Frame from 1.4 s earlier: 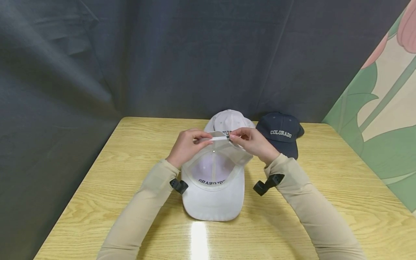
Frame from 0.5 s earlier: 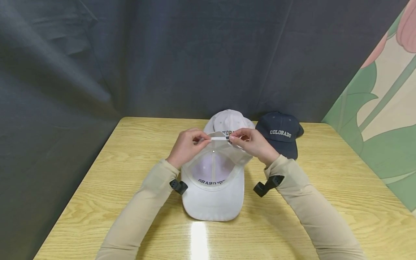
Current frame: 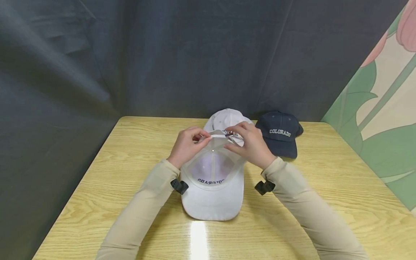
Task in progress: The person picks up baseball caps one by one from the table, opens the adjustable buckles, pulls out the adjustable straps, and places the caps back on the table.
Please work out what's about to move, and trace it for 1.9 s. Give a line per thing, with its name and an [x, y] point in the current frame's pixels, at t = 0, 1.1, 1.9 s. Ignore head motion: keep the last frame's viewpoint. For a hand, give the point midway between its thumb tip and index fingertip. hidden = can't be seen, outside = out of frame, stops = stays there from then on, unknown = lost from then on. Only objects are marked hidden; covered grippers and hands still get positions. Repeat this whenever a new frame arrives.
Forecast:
left hand: [215, 138] [217, 141] [224, 139]

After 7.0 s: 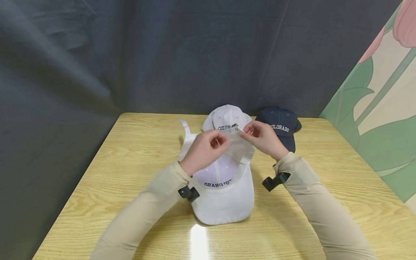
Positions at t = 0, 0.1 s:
left hand: [233, 143] [243, 150]

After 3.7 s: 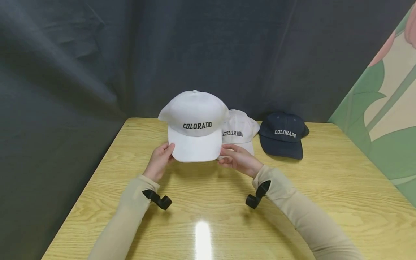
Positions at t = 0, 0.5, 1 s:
white Colorado baseball cap: [194, 126] [187, 131] [181, 134]
left hand: [180, 144] [176, 149] [171, 153]
right hand: [226, 149] [237, 158] [240, 164]

